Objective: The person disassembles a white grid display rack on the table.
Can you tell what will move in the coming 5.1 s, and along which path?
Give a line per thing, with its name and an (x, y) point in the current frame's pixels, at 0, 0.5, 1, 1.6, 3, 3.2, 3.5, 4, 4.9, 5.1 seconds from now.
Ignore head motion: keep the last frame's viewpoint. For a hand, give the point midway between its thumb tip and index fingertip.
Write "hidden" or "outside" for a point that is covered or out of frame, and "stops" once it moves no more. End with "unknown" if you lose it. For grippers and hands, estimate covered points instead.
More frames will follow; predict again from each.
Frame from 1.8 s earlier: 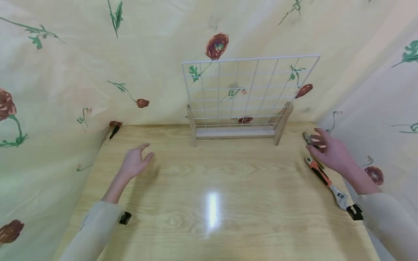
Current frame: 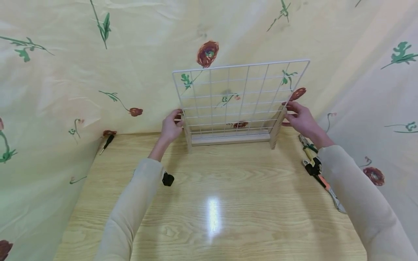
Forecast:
white wire grid panel: (235, 105) (234, 106) (233, 109) (232, 113) (226, 123) (226, 124) (225, 126) (223, 129) (218, 137) (216, 139)
wooden rack stand: (231, 139) (230, 140) (229, 143) (228, 146) (224, 155) (224, 156) (222, 158) (221, 161) (217, 166) (216, 168)
left hand: (189, 117) (189, 118) (187, 122) (185, 127) (178, 139) (178, 140) (178, 143) (175, 146) (169, 157) (167, 159)
right hand: (290, 109) (290, 110) (289, 112) (288, 116) (285, 123) (285, 124) (284, 124) (283, 126) (279, 132) (278, 134)

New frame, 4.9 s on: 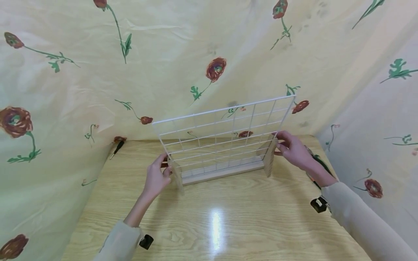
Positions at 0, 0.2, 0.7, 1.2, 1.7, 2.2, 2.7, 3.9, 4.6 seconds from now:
white wire grid panel: (223, 144) (222, 146) (218, 149) (216, 152) (213, 155) (210, 158) (207, 160) (201, 162) (199, 162)
wooden rack stand: (223, 173) (222, 174) (220, 177) (218, 179) (216, 182) (214, 185) (212, 187) (206, 187) (203, 189)
left hand: (177, 162) (176, 164) (172, 168) (169, 172) (166, 176) (163, 180) (160, 183) (154, 188) (152, 190)
right hand: (282, 141) (281, 142) (278, 144) (276, 146) (273, 148) (271, 150) (269, 151) (261, 150) (256, 149)

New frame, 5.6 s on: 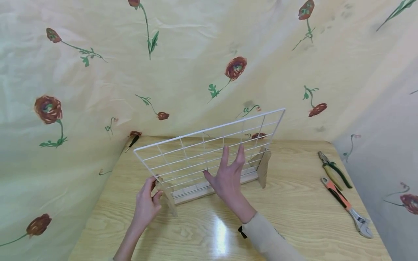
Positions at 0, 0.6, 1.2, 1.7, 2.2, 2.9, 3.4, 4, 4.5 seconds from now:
white wire grid panel: (214, 160) (215, 156) (213, 146) (212, 138) (212, 131) (211, 117) (221, 109) (252, 131) (269, 141)
right hand: (220, 159) (220, 155) (219, 145) (218, 139) (218, 133) (217, 122) (233, 112) (259, 131) (271, 143)

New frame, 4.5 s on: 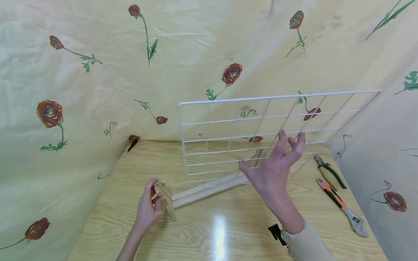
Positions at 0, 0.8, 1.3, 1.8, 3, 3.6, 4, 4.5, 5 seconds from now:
white wire grid panel: (265, 144) (265, 156) (264, 158) (263, 160) (265, 161) stops
wooden rack stand: (212, 188) (211, 188) (209, 187) (208, 186) (205, 182) (203, 181) (202, 179) (199, 179) (197, 177)
left hand: (168, 189) (168, 191) (167, 193) (167, 195) (166, 197) (165, 199) stops
right hand: (266, 145) (266, 155) (265, 157) (264, 159) (266, 159) stops

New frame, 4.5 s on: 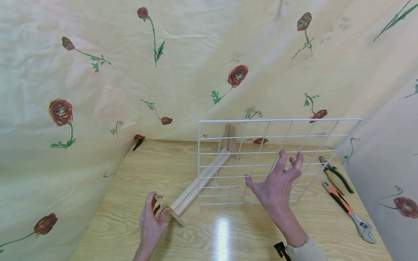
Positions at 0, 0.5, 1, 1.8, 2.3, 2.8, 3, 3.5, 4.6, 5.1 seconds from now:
white wire grid panel: (269, 165) (270, 166) (270, 166) (270, 166) (269, 167) (268, 168) (268, 168) (268, 168) (269, 171) (266, 173)
wooden rack stand: (203, 179) (201, 178) (198, 177) (196, 176) (194, 175) stops
left hand: (170, 201) (170, 201) (170, 201) (171, 202) (172, 203) (175, 203) (177, 204) (180, 204) (185, 202) (185, 201)

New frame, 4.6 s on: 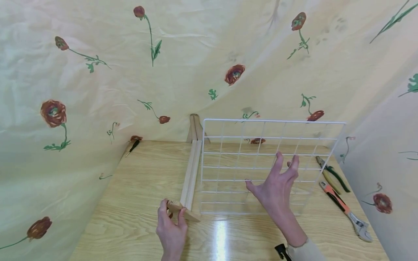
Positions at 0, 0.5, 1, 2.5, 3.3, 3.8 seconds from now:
white wire grid panel: (266, 171) (263, 173) (258, 174) (252, 179) (251, 182) (251, 182)
right hand: (269, 168) (268, 166) (264, 165) (256, 170) (255, 173) (254, 173)

